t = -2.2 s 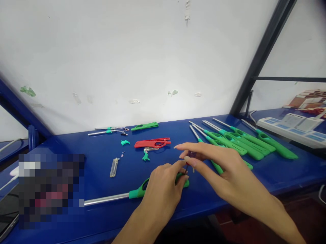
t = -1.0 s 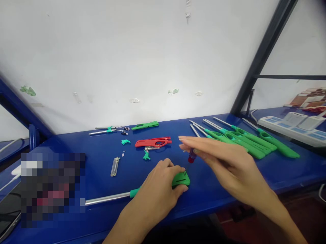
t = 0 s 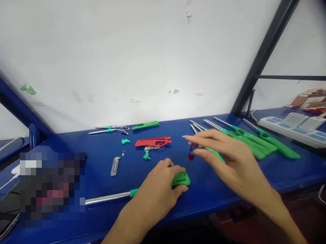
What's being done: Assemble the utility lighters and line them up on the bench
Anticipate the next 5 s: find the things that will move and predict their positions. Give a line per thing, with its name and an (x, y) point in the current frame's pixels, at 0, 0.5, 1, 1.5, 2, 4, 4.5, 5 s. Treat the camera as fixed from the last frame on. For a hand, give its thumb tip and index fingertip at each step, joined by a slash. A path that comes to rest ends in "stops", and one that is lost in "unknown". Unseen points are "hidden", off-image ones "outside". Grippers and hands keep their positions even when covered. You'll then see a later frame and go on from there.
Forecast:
green utility lighter: (139, 192) (138, 191) (139, 191) (140, 190) (137, 191) (136, 193) (137, 203) (137, 206)
small screwdriver with red and clear handle: (191, 157) (191, 159) (193, 159) (193, 158) (192, 157) (188, 158) (191, 158) (193, 164)
right hand: (195, 148)/(184, 140) (193, 153)/(181, 144) (194, 152)/(182, 146) (197, 156)/(179, 142) (200, 156)/(183, 143) (189, 159)/(184, 150) (191, 150)/(179, 149) (196, 153)/(181, 153)

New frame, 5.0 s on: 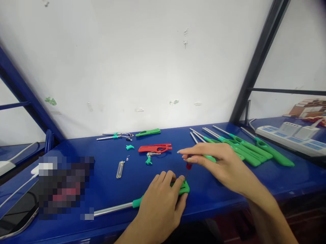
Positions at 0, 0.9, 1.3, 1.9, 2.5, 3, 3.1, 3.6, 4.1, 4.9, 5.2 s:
green utility lighter: (141, 201) (141, 200) (146, 201) (199, 169) (205, 158) stops
small screwdriver with red and clear handle: (188, 166) (185, 167) (233, 147) (287, 148) (254, 137) (192, 150) (189, 152) (180, 155) stops
red lighter shell half: (155, 149) (155, 149) (155, 149) (155, 149) (155, 149) (159, 147) (159, 147) (152, 156) (166, 183) (160, 185) (158, 185)
left hand: (183, 193)/(185, 179) (182, 194)/(185, 180) (186, 199)/(190, 182) (233, 222)/(238, 214) (184, 165)/(184, 163) (160, 152)/(159, 147) (162, 152)/(160, 146) (163, 143)/(160, 157) (168, 177)/(168, 178) (116, 140)/(116, 135) (117, 141)/(117, 136)
right hand: (191, 157)/(179, 157) (184, 163)/(174, 163) (241, 132)/(241, 125) (314, 121)/(316, 114) (270, 123)/(272, 119) (195, 150)/(186, 151) (193, 153)/(184, 154) (187, 159)/(182, 155) (188, 157)/(184, 156) (184, 152)/(181, 155) (160, 194)/(154, 182)

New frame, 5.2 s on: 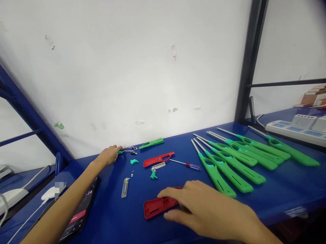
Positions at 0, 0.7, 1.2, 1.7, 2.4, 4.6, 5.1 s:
red lighter shell half: (166, 203) (177, 215) (182, 204) (181, 201) (185, 210) (180, 195) (180, 197)
metal nozzle tube with teal collar and wires: (120, 152) (107, 151) (135, 198) (144, 211) (140, 209) (144, 210) (145, 209)
left hand: (122, 156)/(121, 151) (108, 154)/(111, 149) (134, 206)/(142, 188) (144, 216)/(153, 200) (142, 214)/(150, 199) unknown
right hand: (166, 215)/(159, 200) (170, 215)/(180, 224) (196, 203)/(191, 203) (191, 229)/(170, 179) (175, 199)/(171, 195) (177, 192)/(175, 196) (178, 195)/(176, 199)

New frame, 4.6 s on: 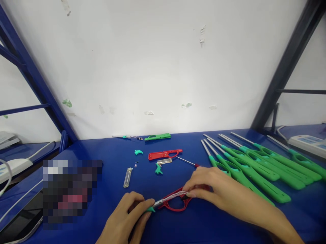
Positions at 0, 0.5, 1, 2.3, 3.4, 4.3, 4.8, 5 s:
red lighter shell half: (185, 196) (185, 197) (185, 197) (189, 200) (191, 207) (193, 209) stops
metal nozzle tube with teal collar and wires: (151, 208) (150, 205) (146, 203) (152, 200) (154, 197) (151, 198) stops
teal plastic trigger: (158, 170) (158, 170) (158, 170) (158, 170) (176, 204) (182, 208) stops
right hand: (186, 193)/(182, 197) (186, 196)/(183, 200) (187, 197)/(186, 200) (192, 200)/(191, 205) (196, 205)/(191, 207) (198, 207)/(192, 208) (197, 210)/(191, 213) (196, 210)/(191, 211)

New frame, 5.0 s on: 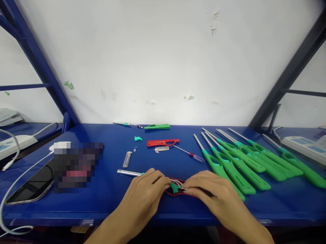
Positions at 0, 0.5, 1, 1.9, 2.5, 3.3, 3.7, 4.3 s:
left hand: (166, 182)/(172, 186) (159, 179)/(173, 181) (159, 176)/(176, 179) (168, 184)/(177, 183) (172, 189)/(177, 187) stops
right hand: (186, 188)/(182, 189) (185, 189)/(181, 187) (186, 190)/(181, 190) (187, 192)/(184, 193) (188, 191)/(184, 194) (186, 190)/(186, 195) (186, 190)/(185, 194) (187, 193)/(186, 198)

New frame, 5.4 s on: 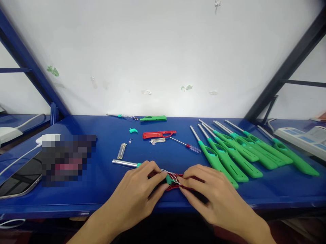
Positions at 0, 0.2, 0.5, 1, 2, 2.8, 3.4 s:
metal nozzle tube with teal collar and wires: (141, 165) (141, 166) (140, 165) (140, 165) (144, 171) (144, 173) (140, 169)
left hand: (165, 182)/(170, 178) (165, 183)/(170, 178) (165, 183)/(171, 178) (166, 182)/(171, 178) (137, 171)/(153, 170) (130, 169)/(153, 171) (130, 174)/(147, 163)
right hand: (184, 187)/(179, 188) (185, 185)/(179, 186) (184, 190)/(181, 190) (180, 192)/(185, 197) (180, 187)/(175, 172) (180, 183)/(175, 171) (218, 157)/(213, 159)

